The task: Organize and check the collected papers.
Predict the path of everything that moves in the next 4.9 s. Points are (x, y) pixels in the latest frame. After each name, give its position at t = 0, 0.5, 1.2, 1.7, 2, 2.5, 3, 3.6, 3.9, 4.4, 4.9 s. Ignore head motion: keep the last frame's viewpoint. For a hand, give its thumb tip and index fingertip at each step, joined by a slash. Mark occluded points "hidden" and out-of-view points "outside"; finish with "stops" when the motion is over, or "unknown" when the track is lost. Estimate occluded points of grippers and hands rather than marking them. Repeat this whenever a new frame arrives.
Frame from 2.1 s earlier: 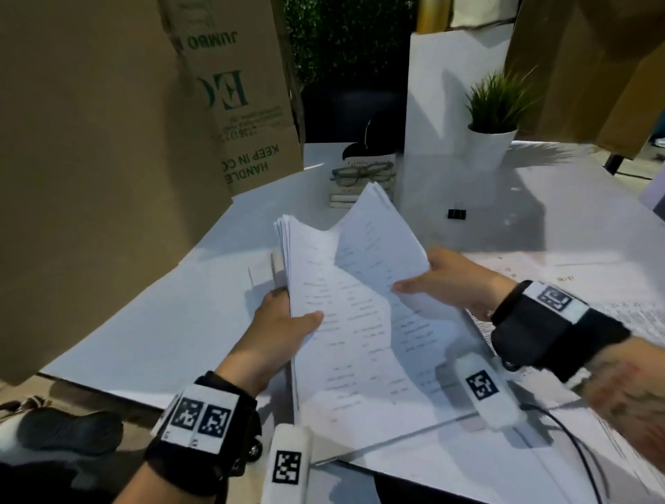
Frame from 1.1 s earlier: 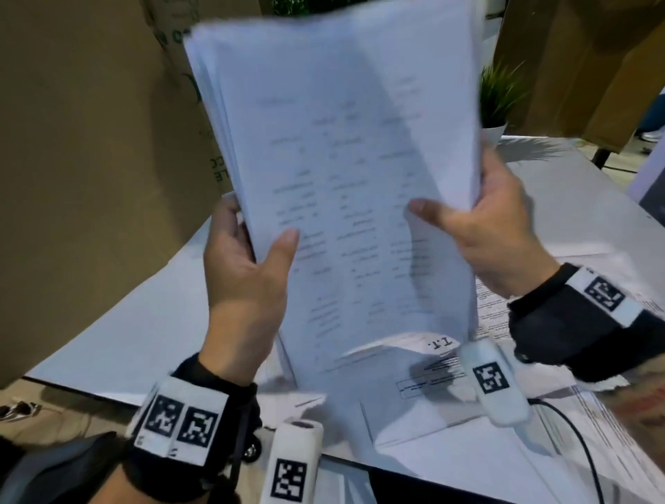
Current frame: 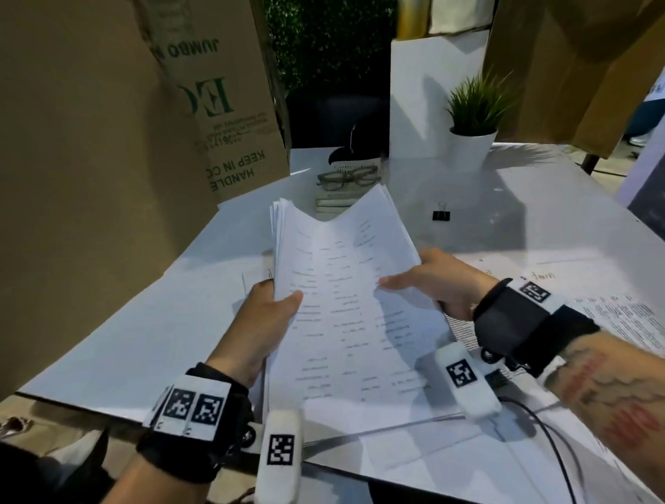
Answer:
stack of printed papers: (351, 317) (350, 199) (368, 215) (345, 300) (319, 316) (311, 318) (311, 316) (371, 160) (394, 222) (392, 220) (389, 218)
left hand: (302, 290)/(318, 288) (288, 225)/(282, 206) (335, 271)/(317, 253) (303, 274)/(307, 261) (284, 301)/(294, 289) (276, 299)/(284, 290) (269, 300)/(276, 289) (291, 212)/(255, 187) (320, 219)/(284, 193) (300, 196)/(288, 172) (335, 258)/(339, 240)
right hand: (380, 286)/(378, 279) (403, 218)/(416, 184) (427, 236)/(429, 225) (386, 274)/(386, 270) (355, 281)/(355, 276) (349, 283)/(352, 277) (344, 278)/(346, 273) (436, 192)/(510, 101) (465, 207)/(474, 169) (480, 196)/(474, 160) (445, 235)/(445, 218)

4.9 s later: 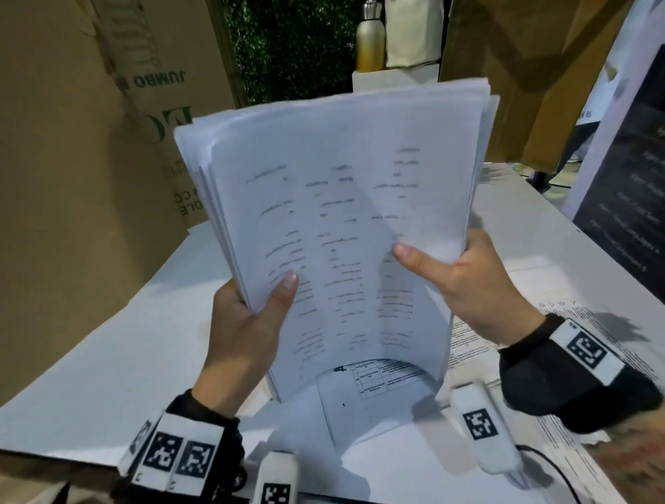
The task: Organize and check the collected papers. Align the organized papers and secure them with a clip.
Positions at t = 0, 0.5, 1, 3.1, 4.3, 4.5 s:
stack of printed papers: (343, 239) (365, 228) (409, 323) (375, 261) (378, 251) (393, 270)
left hand: (293, 279)/(296, 262) (314, 275)/(319, 261) (461, 362)/(508, 385) (280, 241)/(267, 218) (335, 299)/(345, 283) (360, 293)/(360, 277)
right hand: (396, 252)/(394, 237) (415, 253)/(409, 229) (408, 292)/(404, 269) (442, 235)/(435, 204) (454, 260)/(434, 229) (462, 247)/(446, 239)

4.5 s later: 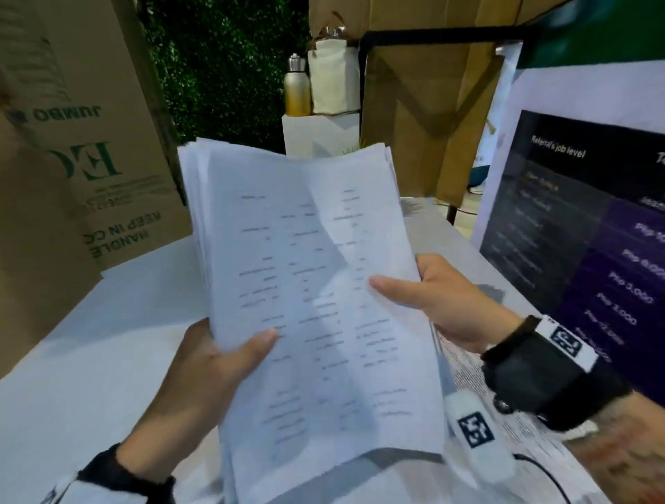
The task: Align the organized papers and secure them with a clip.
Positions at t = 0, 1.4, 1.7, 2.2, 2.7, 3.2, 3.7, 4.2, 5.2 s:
stack of printed papers: (312, 312) (395, 338) (370, 320) (352, 282) (324, 289) (325, 282) (330, 287) (329, 298) (328, 301)
left hand: (278, 339)/(279, 322) (349, 347)/(343, 325) (323, 329)/(314, 315) (287, 296)/(260, 276) (277, 293)/(268, 268) (278, 298)/(277, 255) (281, 310)/(284, 283) (264, 270)/(270, 265) (276, 290)/(291, 287)
right hand: (373, 285)/(361, 277) (442, 299)/(431, 287) (429, 290)/(417, 274) (413, 301)/(417, 279) (392, 290)/(377, 261) (400, 259)/(383, 226) (389, 323)/(387, 312) (408, 252)/(401, 211) (299, 229)/(310, 225)

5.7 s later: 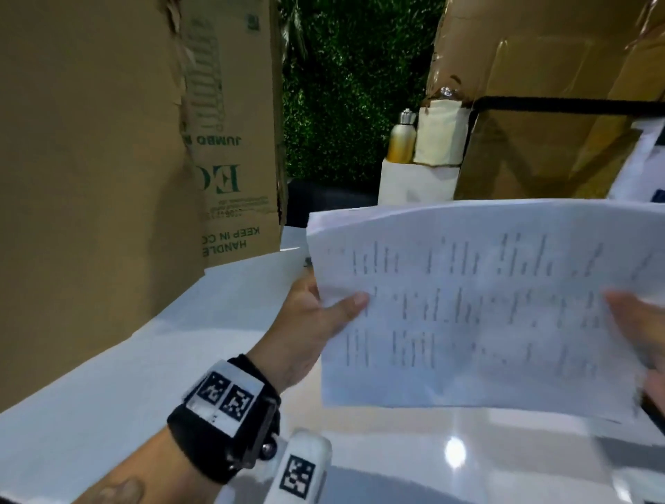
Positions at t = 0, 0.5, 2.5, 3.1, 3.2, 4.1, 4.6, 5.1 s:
stack of printed papers: (469, 358) (494, 355) hidden (469, 367) (471, 374) (409, 393) (401, 390) (403, 398)

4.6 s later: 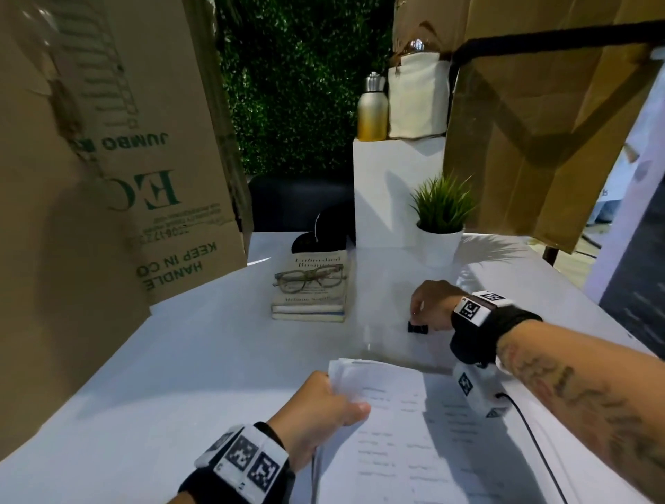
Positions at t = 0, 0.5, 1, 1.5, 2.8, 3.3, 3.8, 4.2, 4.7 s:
stack of printed papers: (421, 452) (424, 467) (437, 485) outside outside outside outside outside outside
black binder clip: (418, 327) (425, 334) (462, 362) (470, 396) (470, 385) (458, 374) (465, 376) (479, 439) (479, 439)
left hand: (362, 414)/(375, 398) (368, 409)/(374, 393) (366, 394)/(370, 379) (396, 412)/(400, 415) (393, 417)/(405, 400) (390, 405)/(401, 387) (393, 404)/(394, 379) outside/(439, 487) outside
right hand: (411, 318)/(411, 316) (428, 326)/(432, 328) (464, 367)/(459, 352) (479, 384)/(472, 371) (435, 384)/(455, 364) (458, 413)/(465, 407) (458, 363)/(448, 343) outside outside

